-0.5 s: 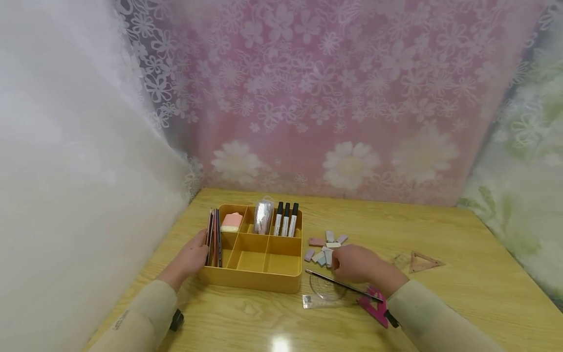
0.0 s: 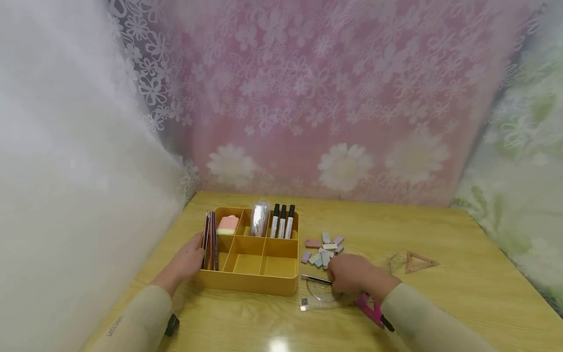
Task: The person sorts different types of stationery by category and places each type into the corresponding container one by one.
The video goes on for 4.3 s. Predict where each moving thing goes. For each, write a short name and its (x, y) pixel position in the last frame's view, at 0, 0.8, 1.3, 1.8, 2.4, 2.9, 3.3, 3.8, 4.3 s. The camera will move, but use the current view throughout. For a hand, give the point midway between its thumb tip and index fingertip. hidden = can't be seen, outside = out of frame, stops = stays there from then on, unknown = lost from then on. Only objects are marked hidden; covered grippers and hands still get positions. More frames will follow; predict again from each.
black pencil: (331, 283) (339, 267) (336, 250) (321, 240) (287, 227) (251, 221) (235, 216) (225, 228) (219, 240)
right hand: (345, 285) (340, 265) (340, 247) (325, 236) (291, 220) (255, 215) (241, 210) (231, 221) (232, 227)

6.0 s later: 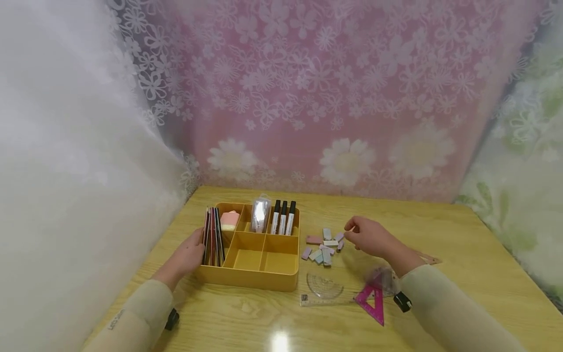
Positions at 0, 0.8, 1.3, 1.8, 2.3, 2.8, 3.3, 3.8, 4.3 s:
clear stencil ruler: (388, 265) (388, 265) (376, 272) (381, 260) (375, 257) (342, 240) (299, 227) (264, 223) (246, 234)
right hand: (349, 232) (392, 257) (394, 266) (392, 252) (382, 228) (351, 209) (311, 199) (277, 196) (253, 211)

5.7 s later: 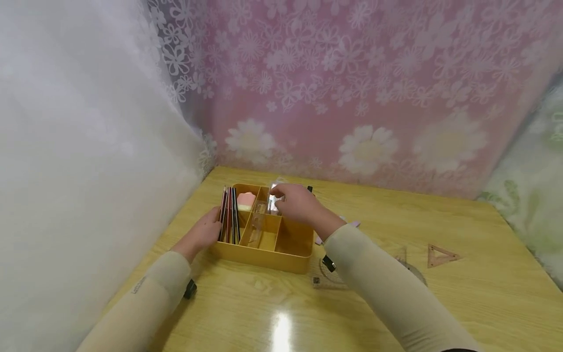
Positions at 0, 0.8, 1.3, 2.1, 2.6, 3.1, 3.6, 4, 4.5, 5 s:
clear ruler with square label: (333, 284) (333, 284) (333, 284) (333, 284) (342, 285) (343, 273) (338, 255) (339, 246) (320, 235) (292, 216)
right hand: (278, 196) (338, 211) (352, 255) (375, 282) (375, 283) (375, 272) (361, 243) (352, 225) (333, 206) (309, 187)

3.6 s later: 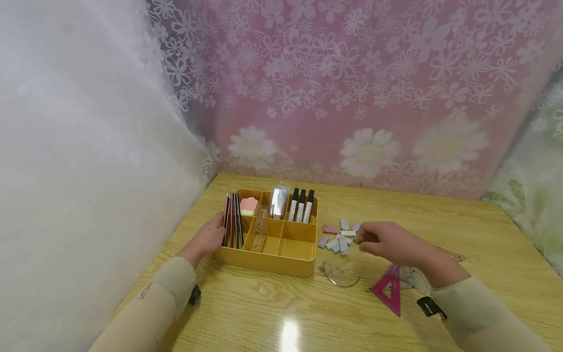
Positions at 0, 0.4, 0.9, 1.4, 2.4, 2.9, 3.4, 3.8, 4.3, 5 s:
clear ruler with square label: (340, 256) (340, 247) (321, 237) (293, 219) (273, 227) stops
right hand: (364, 245) (354, 227) (334, 209) (310, 190) (280, 208) (280, 209) (281, 206) (293, 205) (324, 215) (382, 238)

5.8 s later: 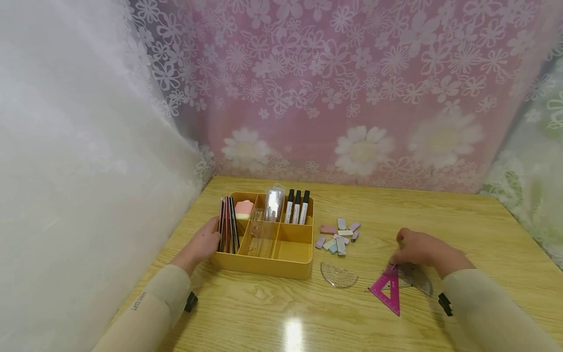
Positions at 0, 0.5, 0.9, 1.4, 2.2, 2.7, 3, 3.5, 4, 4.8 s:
clear set square: (402, 268) (400, 266) (399, 266) (398, 260) (365, 247) (340, 228) (306, 227) (271, 228) (263, 234) (262, 243)
right hand: (399, 249) (397, 248) (395, 245) (401, 238) (385, 221) (358, 205) (330, 205) (295, 209) (280, 219) (275, 238)

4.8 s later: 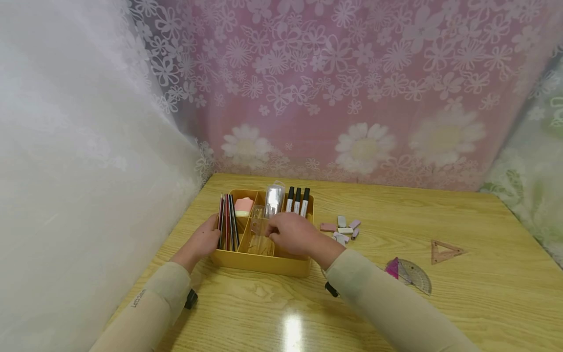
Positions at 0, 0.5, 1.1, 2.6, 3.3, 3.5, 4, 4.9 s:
gray tinted protractor: (414, 275) (414, 275) (414, 275) (414, 275) (414, 276) (413, 275) (402, 268) (377, 237)
right hand: (274, 236) (279, 232) (299, 224) (400, 257) (413, 270) (413, 271) (412, 264) (384, 226)

